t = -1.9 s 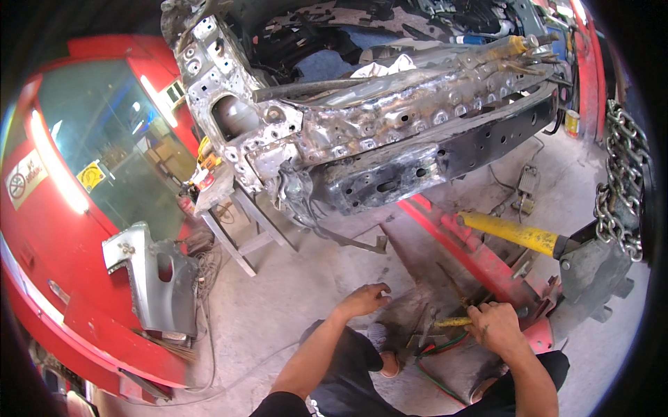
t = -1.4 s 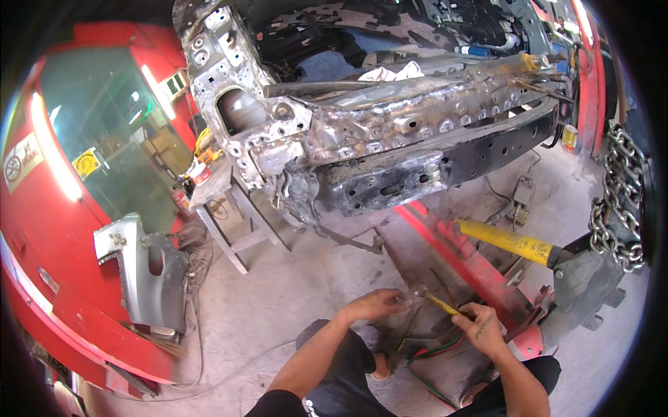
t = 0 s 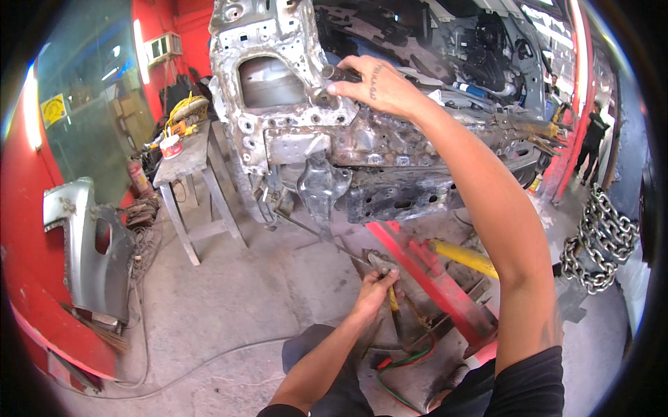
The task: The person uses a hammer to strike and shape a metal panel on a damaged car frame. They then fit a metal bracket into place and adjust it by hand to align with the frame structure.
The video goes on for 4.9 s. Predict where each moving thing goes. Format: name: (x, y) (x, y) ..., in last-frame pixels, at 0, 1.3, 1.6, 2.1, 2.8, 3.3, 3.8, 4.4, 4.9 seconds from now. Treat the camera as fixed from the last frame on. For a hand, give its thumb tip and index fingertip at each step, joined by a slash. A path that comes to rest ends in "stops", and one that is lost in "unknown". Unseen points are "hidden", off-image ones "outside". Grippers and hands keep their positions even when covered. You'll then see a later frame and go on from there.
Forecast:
yellow-handled claw hammer: (392, 296) (396, 297) (399, 287) (435, 123) (463, 61) (470, 53) (451, 66) (483, 45) (455, 68)
long steel pipe: (391, 88) (488, 94) stops
left hand: (395, 270)/(396, 274) (400, 277)/(401, 279) (403, 259)/(405, 256) (375, 314)/(377, 299) (379, 309)/(378, 295) stops
right hand: (339, 86)/(345, 68) (439, 274)/(437, 254) (399, 319)/(401, 297) (447, 160)/(443, 139) (464, 78)/(463, 69) (472, 74)/(469, 69) (456, 89)/(456, 79) (481, 63)/(483, 56) (461, 90)/(461, 78)

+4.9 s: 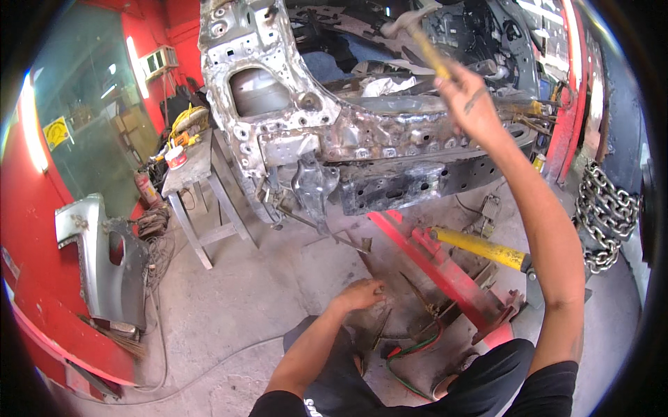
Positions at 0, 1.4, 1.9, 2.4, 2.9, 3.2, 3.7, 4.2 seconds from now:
yellow-handled claw hammer: (433, 57) (421, 75) (512, 17) (484, 13) (459, 26) (405, 103) (482, 31) (493, 16)
right hand: (440, 78)/(441, 66) (440, 79)/(441, 75) (485, 32)/(485, 25) (479, 25)/(480, 19) (462, 45)/(462, 35) (427, 105)/(427, 96) (472, 47)/(472, 50) (478, 15)/(475, 12)

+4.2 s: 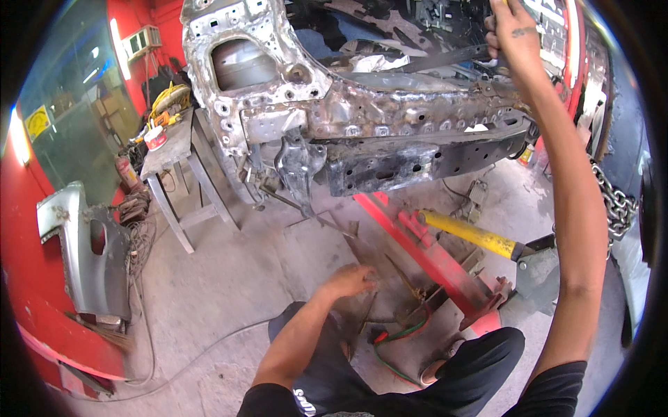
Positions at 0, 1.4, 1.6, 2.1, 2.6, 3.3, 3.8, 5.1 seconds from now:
yellow-handled claw hammer: (500, 3) (446, 21) (416, 75) (423, 46) (412, 46) (417, 44) (367, 90) (417, 299)
left hand: (374, 285)/(373, 270) (373, 289)/(370, 275) (372, 285)/(369, 271) (372, 284)/(370, 271) (373, 286)/(370, 273) (373, 283)/(373, 269) (372, 286)/(370, 272) (376, 299)/(374, 289)
right hand: outside (449, 53)/(447, 42) (440, 91)/(433, 72) (429, 75)/(428, 63) (409, 73)/(409, 63) (404, 70)/(398, 68) (377, 121)/(381, 101) (437, 316)/(436, 298)

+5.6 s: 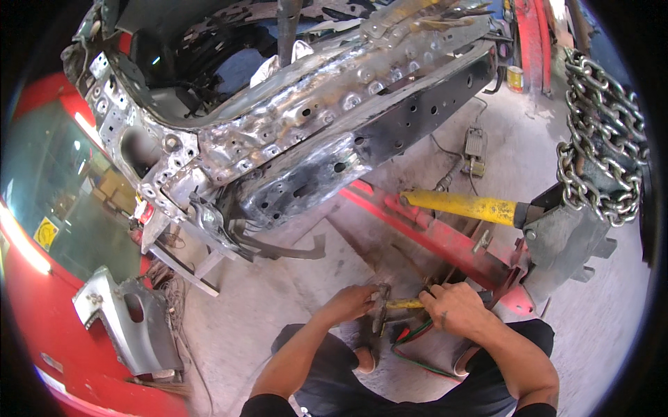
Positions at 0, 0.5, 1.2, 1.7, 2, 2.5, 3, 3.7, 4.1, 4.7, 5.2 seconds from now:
yellow-handled claw hammer: (407, 303) (406, 323) (403, 329) (410, 325) (408, 328) (404, 329) (408, 332) stops
right hand: (435, 310)/(431, 300) (427, 327)/(423, 319) (416, 334)/(413, 330) (419, 340)/(419, 330) (419, 338)/(419, 330) (413, 332)/(414, 329) (426, 333)/(427, 332) (423, 334)/(426, 333) (419, 335)/(420, 333) stops

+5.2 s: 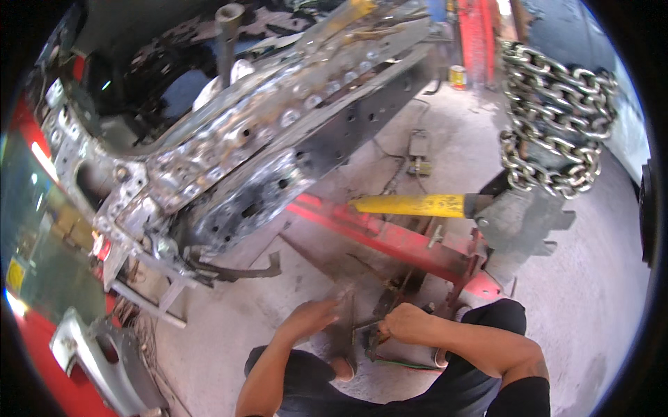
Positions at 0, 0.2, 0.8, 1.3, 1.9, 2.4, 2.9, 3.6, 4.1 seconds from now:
yellow-handled claw hammer: (378, 336) (378, 335) (390, 331) (385, 331) (383, 327) (375, 308) (357, 292) (351, 288) (350, 290)
left hand: (337, 319)/(338, 303) (336, 320)/(336, 305) (349, 326)/(351, 310) (349, 335)/(351, 319) (344, 333)/(346, 317) (335, 327)/(334, 314) (345, 321)/(343, 307) (347, 292)/(354, 290) (349, 297)/(352, 293)
right hand: (390, 335)/(391, 332) (388, 340)/(390, 334) (400, 334)/(399, 331) (397, 329)/(396, 323) (394, 328)/(380, 319) (392, 313)/(385, 302) (375, 302)/(368, 284) (366, 319)/(352, 298) (359, 325)/(347, 308)

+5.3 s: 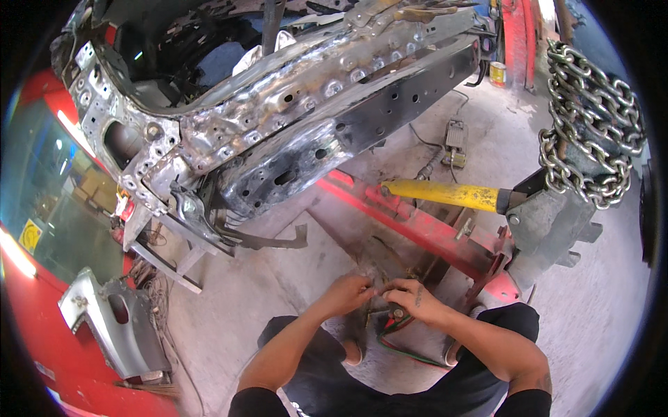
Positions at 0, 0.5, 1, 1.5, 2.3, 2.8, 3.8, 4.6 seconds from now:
left hand: (374, 291)/(366, 290) (372, 307)/(366, 298) (376, 300)/(370, 291) (379, 292)/(376, 280) (379, 287)/(377, 278) (372, 291)/(371, 276) (374, 296)/(374, 283) (371, 322)/(375, 303)
right hand: (387, 296)/(381, 296) (385, 296)/(378, 297) (390, 301)/(384, 301) (393, 301)/(389, 299) (390, 293)/(389, 283) (397, 305)/(394, 298) (417, 302)/(410, 290) (477, 305)/(470, 294)

